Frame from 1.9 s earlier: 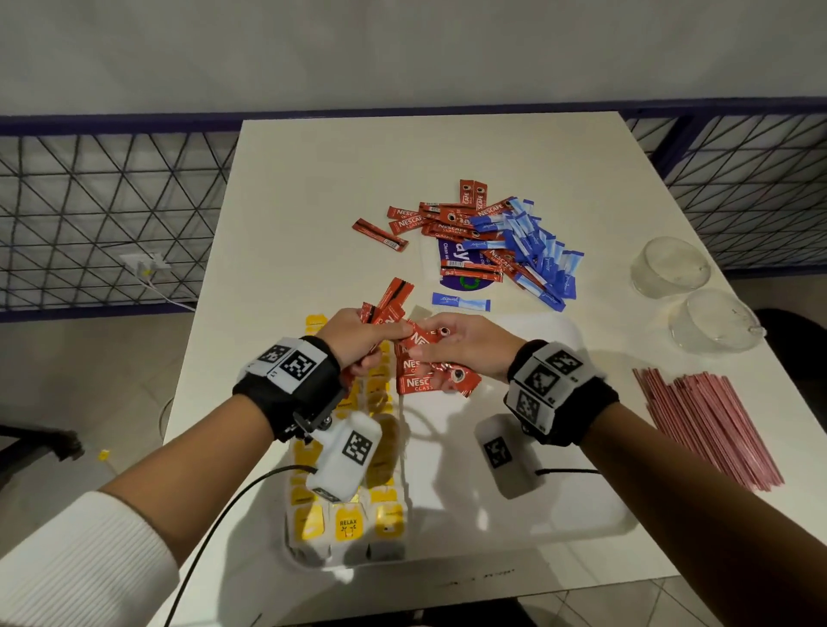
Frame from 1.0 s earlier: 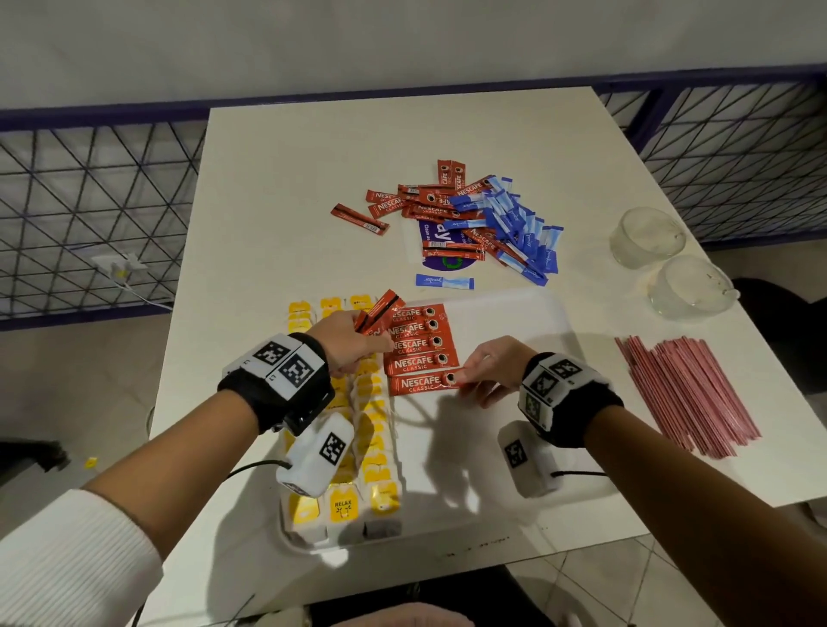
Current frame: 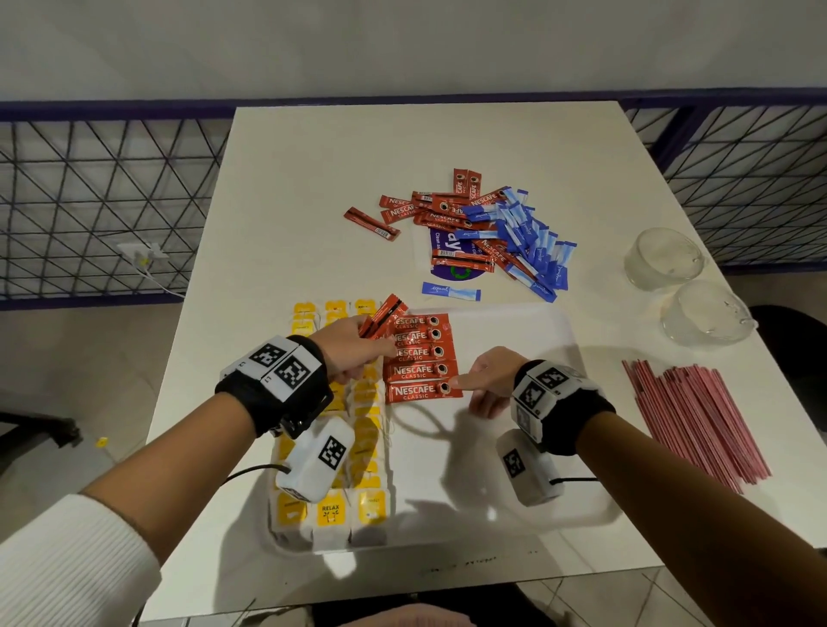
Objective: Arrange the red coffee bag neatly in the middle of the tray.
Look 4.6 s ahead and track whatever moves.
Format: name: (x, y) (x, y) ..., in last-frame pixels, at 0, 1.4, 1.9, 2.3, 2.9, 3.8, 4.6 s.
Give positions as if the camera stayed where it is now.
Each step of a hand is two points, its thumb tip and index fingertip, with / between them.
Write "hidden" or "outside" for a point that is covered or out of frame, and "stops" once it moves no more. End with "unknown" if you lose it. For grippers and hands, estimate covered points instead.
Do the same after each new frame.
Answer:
red Nescafe coffee sachet: hidden (430, 310) (420, 339) (442, 394) (422, 413) (429, 417) (429, 417)
red Nescafe coffee sachet: (386, 315) (404, 281) (363, 306) (368, 341) (351, 360) (376, 379) (387, 362)
left hand: (398, 347)/(386, 345) (423, 311)/(411, 312) (381, 330)/(371, 341) (387, 361)/(372, 371) (371, 380)/(357, 386) (391, 392)/(387, 398) (396, 377)/(391, 378)
right hand: (444, 381)/(466, 389) (425, 327)/(429, 317) (444, 350)/(443, 340) (468, 396)/(475, 392) (446, 414)/(465, 404) (421, 369)/(443, 367) (380, 340)/(403, 359)

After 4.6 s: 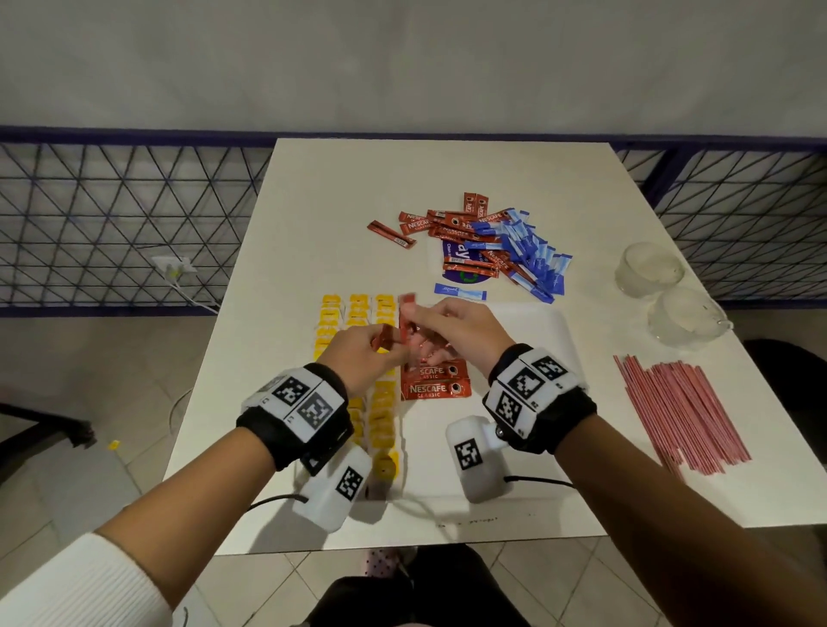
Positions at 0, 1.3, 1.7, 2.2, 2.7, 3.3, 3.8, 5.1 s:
red Nescafe coffee sachet: (410, 323) (444, 412) (437, 407) (446, 406) stops
red Nescafe coffee sachet: (384, 339) hidden hidden hidden hidden hidden (431, 322) (432, 376)
left hand: (415, 345)/(410, 345) (415, 372)/(417, 372) (420, 385)/(413, 386) (431, 405)/(420, 386) (420, 401)/(419, 379) (436, 372)/(436, 351) (402, 328)/(410, 331) (421, 372)/(426, 368)
right hand: (404, 307)/(423, 323) (473, 417)/(474, 414) (461, 411)/(471, 405) (459, 410)/(473, 412) (457, 410)/(472, 413) (442, 365)/(444, 343) (456, 338)/(474, 337) (448, 361)/(451, 345)

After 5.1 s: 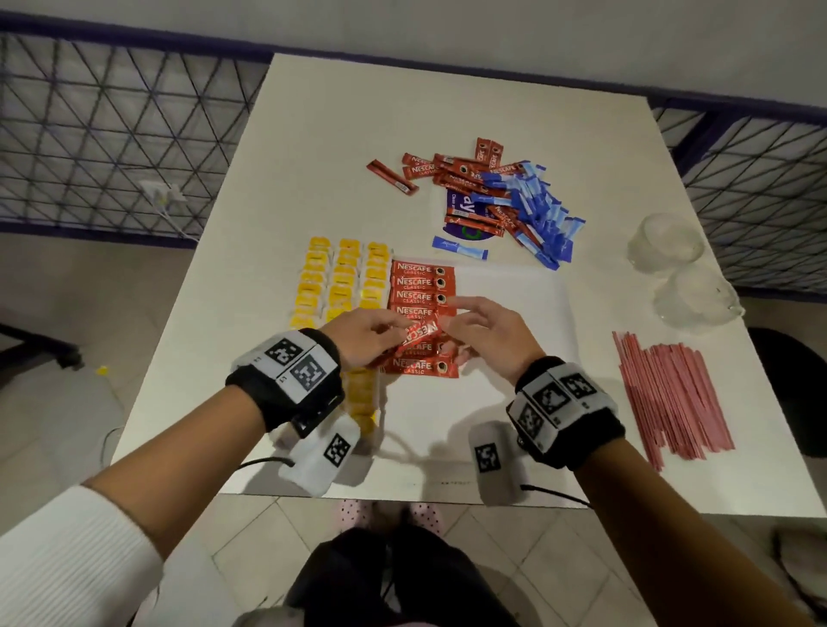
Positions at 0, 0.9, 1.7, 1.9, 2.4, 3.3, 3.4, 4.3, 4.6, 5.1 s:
red Nescafe coffee sachet: (419, 335) (426, 375) (437, 377) (435, 386) (430, 386) stops
left hand: (407, 330)/(413, 325) (405, 355)/(401, 367) (407, 359)/(405, 358) (400, 369)/(401, 352) (419, 385)/(405, 354) (419, 377)/(401, 357) (421, 351)/(401, 338) (378, 175)/(387, 158) (386, 191)/(402, 147) (414, 190)/(427, 174)
right hand: (437, 321)/(443, 303) (447, 389)/(451, 390) (469, 377)/(471, 379) (470, 385)/(469, 390) (452, 387)/(458, 387) (461, 360)/(479, 359) (472, 335)/(491, 334) (468, 225)/(473, 217) (467, 162)/(471, 165) (455, 194)/(461, 164)

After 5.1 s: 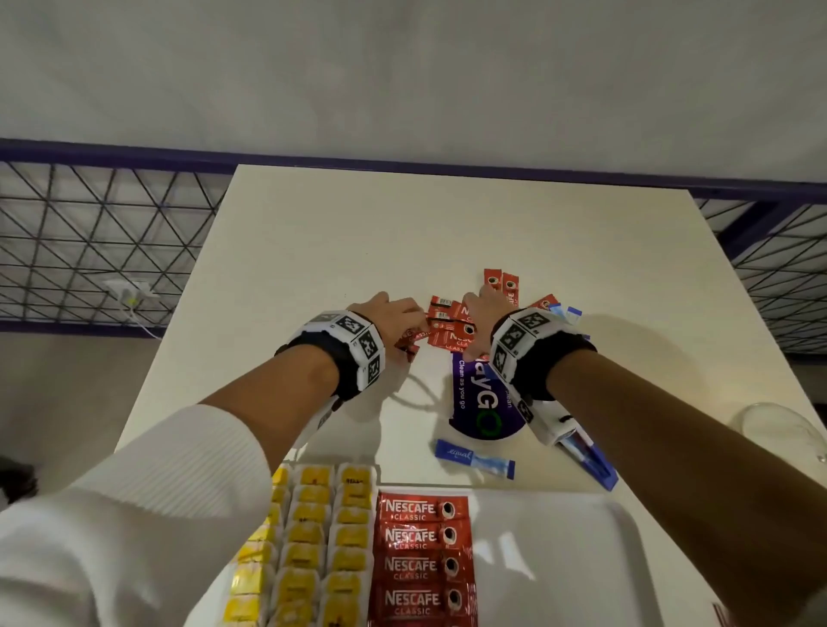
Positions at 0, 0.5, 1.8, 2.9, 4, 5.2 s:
bunch of red coffee sachets: (433, 328) (415, 333) (425, 379) outside outside outside
left hand: (409, 355)/(426, 325) (376, 359)/(372, 325) (450, 435)/(408, 362) outside outside outside
right hand: (464, 356)/(469, 307) (446, 358)/(463, 332) (390, 365)/(395, 384) outside outside outside

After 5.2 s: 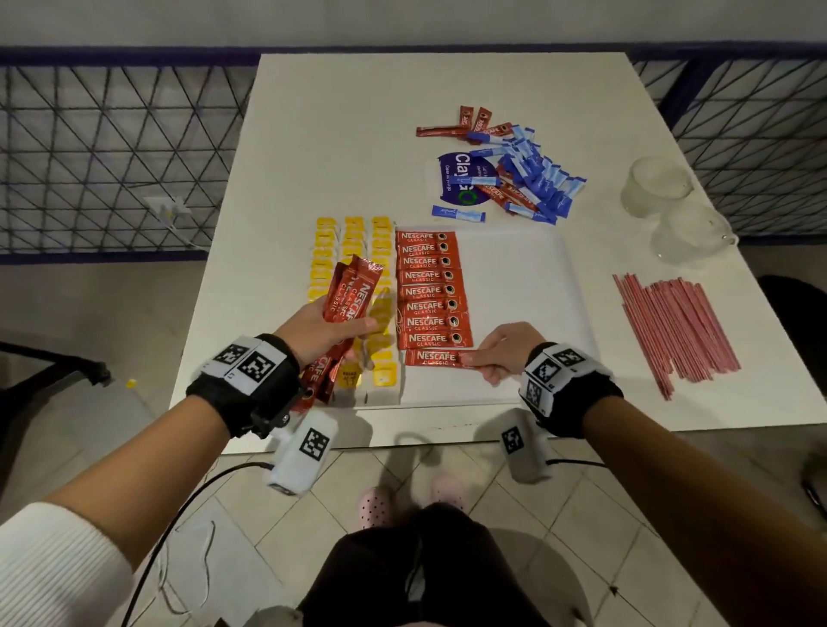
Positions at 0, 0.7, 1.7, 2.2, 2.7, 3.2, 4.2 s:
bunch of red coffee sachets: (341, 323) (337, 323) (399, 324) (381, 311) (385, 293) (367, 307) (415, 322)
red Nescafe coffee sachet: hidden hidden (425, 300) (460, 305) (430, 302) (444, 300) (440, 375)
left hand: (378, 322)/(367, 321) (371, 325)/(360, 321) (440, 327)/(431, 330) (420, 312)/(412, 309) (428, 293)/(415, 305) (406, 303)/(394, 320) (426, 340)/(417, 328)
right hand: (459, 360)/(478, 359) (457, 349)/(472, 352) (433, 290)/(440, 286) (471, 274)/(477, 276) (422, 282)/(429, 272) (456, 305)/(458, 309) (468, 372)/(477, 376)

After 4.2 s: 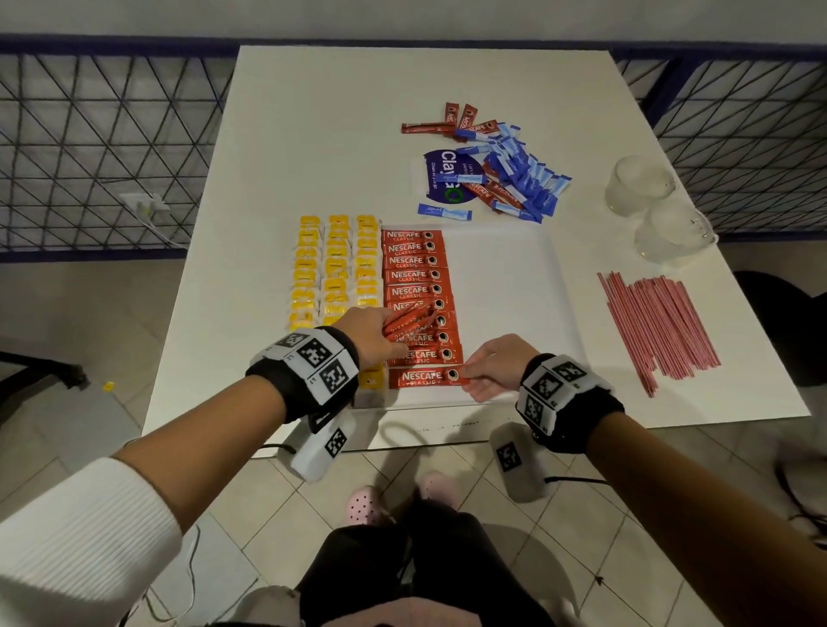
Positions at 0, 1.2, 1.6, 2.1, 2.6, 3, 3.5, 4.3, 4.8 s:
bunch of red coffee sachets: (402, 323) (411, 324) (387, 311) (361, 291) (347, 308) (373, 326) (408, 349) (420, 362) (420, 362)
red Nescafe coffee sachet: hidden hidden (434, 315) (415, 318) (420, 316) (437, 348) (441, 386) (442, 392) (439, 396)
left hand: (413, 341)/(404, 328) (454, 341)/(445, 342) (424, 309)/(413, 321) (404, 278)/(385, 302) (383, 299)/(380, 315) (402, 331)/(400, 336) (411, 367)/(407, 350) (418, 385)/(408, 361) (418, 387)/(406, 366)
right hand: (456, 373)/(464, 377) (428, 316)/(438, 300) (437, 301)/(448, 296) (394, 303)/(393, 263) (431, 326)/(426, 320) (458, 355)/(460, 358) (470, 383)/(465, 377) (460, 389)/(468, 379) (458, 380)/(470, 371)

